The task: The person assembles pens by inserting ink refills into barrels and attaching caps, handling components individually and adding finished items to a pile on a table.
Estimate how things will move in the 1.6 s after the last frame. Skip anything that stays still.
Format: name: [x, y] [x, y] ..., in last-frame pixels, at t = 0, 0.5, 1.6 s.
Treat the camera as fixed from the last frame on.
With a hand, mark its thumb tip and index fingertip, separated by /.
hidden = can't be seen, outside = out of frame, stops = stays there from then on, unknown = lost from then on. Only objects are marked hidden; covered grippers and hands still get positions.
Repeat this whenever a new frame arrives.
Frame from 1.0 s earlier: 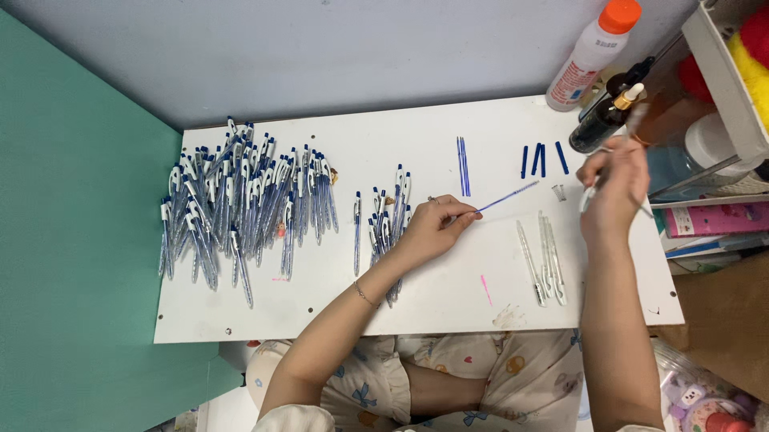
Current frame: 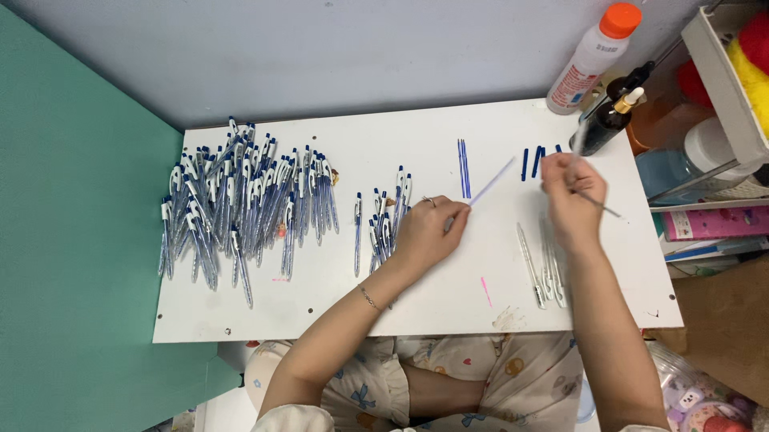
blue ink refill: [491, 184] [449, 167] [455, 172]
clear pen barrel with white clip: [591, 200] [578, 179] [587, 230]
left hand: [463, 213]/[468, 211] [446, 191]/[436, 204] [403, 194]/[388, 202]
right hand: [550, 154]/[547, 156] [566, 189]/[579, 205] [579, 231]/[591, 233]

